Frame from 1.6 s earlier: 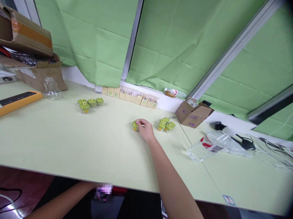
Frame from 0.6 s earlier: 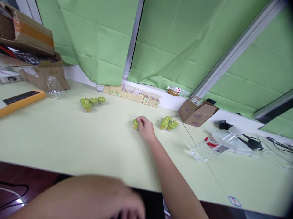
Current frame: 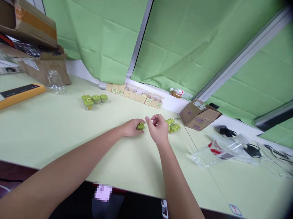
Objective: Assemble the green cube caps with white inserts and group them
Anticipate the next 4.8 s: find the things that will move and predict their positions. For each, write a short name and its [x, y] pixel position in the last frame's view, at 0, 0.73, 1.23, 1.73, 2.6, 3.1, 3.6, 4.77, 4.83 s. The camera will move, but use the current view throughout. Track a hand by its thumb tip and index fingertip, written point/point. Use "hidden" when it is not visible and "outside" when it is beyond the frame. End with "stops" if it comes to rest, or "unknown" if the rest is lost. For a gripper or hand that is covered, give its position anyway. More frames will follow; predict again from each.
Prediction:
right hand: [141, 128]/[143, 127] [95, 205]/[98, 188] [101, 199]/[102, 185] [105, 197]/[105, 186] [112, 181]/[111, 177] [112, 185]/[110, 181] [111, 182]/[110, 178] [144, 117]/[147, 123] [151, 109]/[151, 116]

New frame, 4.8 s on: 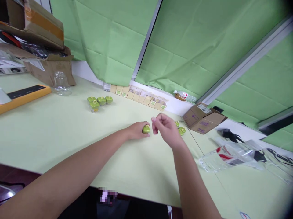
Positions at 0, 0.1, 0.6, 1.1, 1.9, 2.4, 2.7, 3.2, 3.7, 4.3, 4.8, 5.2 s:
green cube cap: [146, 129] [146, 129] [146, 125] [152, 129] [146, 131] [145, 129] [145, 129] [143, 127] hidden hidden hidden hidden
clear plastic cube cup: hidden hidden [144, 131] [140, 127] [133, 119] stops
right hand: [154, 120]/[156, 127] [159, 113]/[159, 119] [151, 120]/[150, 120] [148, 124]/[152, 122] [148, 126]/[148, 132] outside unknown

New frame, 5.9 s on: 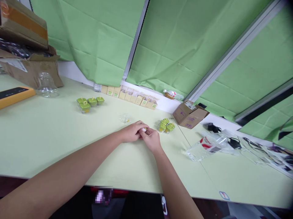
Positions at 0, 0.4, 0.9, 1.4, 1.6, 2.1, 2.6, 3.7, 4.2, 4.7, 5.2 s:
white round insert: [144, 130] [144, 130] [144, 130] [147, 128] [152, 127] [147, 130] [146, 129] [147, 132] [147, 132] [143, 130] [144, 130]
left hand: [140, 133]/[150, 129] [140, 134]/[150, 129] [141, 134]/[149, 129] [142, 132]/[148, 125] [142, 132]/[146, 124] [139, 127]/[145, 125] [140, 125]/[144, 125] [148, 126]/[151, 127] [148, 125]/[150, 128] [143, 121]/[144, 124] [143, 122]/[144, 125]
right hand: [141, 130]/[141, 134] [141, 131]/[141, 133] [140, 130]/[141, 133] [145, 130]/[145, 132] [150, 130]/[150, 125] [147, 133]/[146, 125] [146, 131]/[146, 126] [144, 129]/[142, 127] [143, 129]/[142, 128] [148, 127]/[147, 127] [150, 128]/[147, 126]

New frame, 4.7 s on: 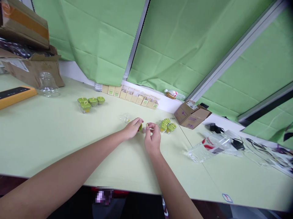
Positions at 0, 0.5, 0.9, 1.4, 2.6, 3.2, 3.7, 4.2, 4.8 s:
green cube cap: [140, 127] [140, 129] [140, 128] [140, 130] hidden [147, 123] [148, 123] [149, 122] [150, 125]
left hand: [143, 120]/[145, 124] [144, 122]/[145, 125] [145, 121]/[144, 127] [147, 123]/[143, 129] [146, 124]/[145, 129] [149, 126]/[149, 121] [149, 126]/[148, 122] [149, 125]/[147, 124] [149, 121]/[148, 124]

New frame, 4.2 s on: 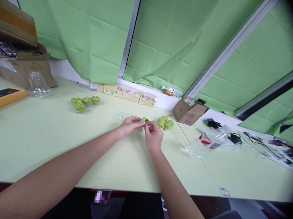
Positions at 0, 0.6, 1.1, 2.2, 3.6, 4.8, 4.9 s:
green cube cap: [145, 120] [146, 122] [144, 123] stops
left hand: [145, 123]/[143, 122] [145, 119]/[144, 122] [145, 122]/[146, 123] [140, 124]/[140, 125] [138, 124]/[139, 127] [143, 123]/[144, 126] [142, 123]/[144, 127]

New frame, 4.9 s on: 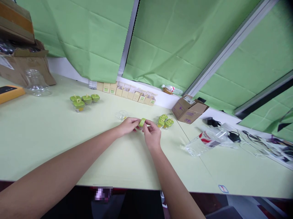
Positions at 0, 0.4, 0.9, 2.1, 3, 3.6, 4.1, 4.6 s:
green cube cap: [142, 122] [141, 122] [142, 122] [143, 123] [143, 123] [141, 120] [135, 117] [136, 119]
left hand: [142, 121]/[144, 125] [142, 121]/[142, 126] [141, 121]/[143, 125] [143, 122]/[143, 126] [143, 123]/[143, 126] [142, 118]/[143, 121] [135, 114]/[136, 118] [136, 116]/[136, 119]

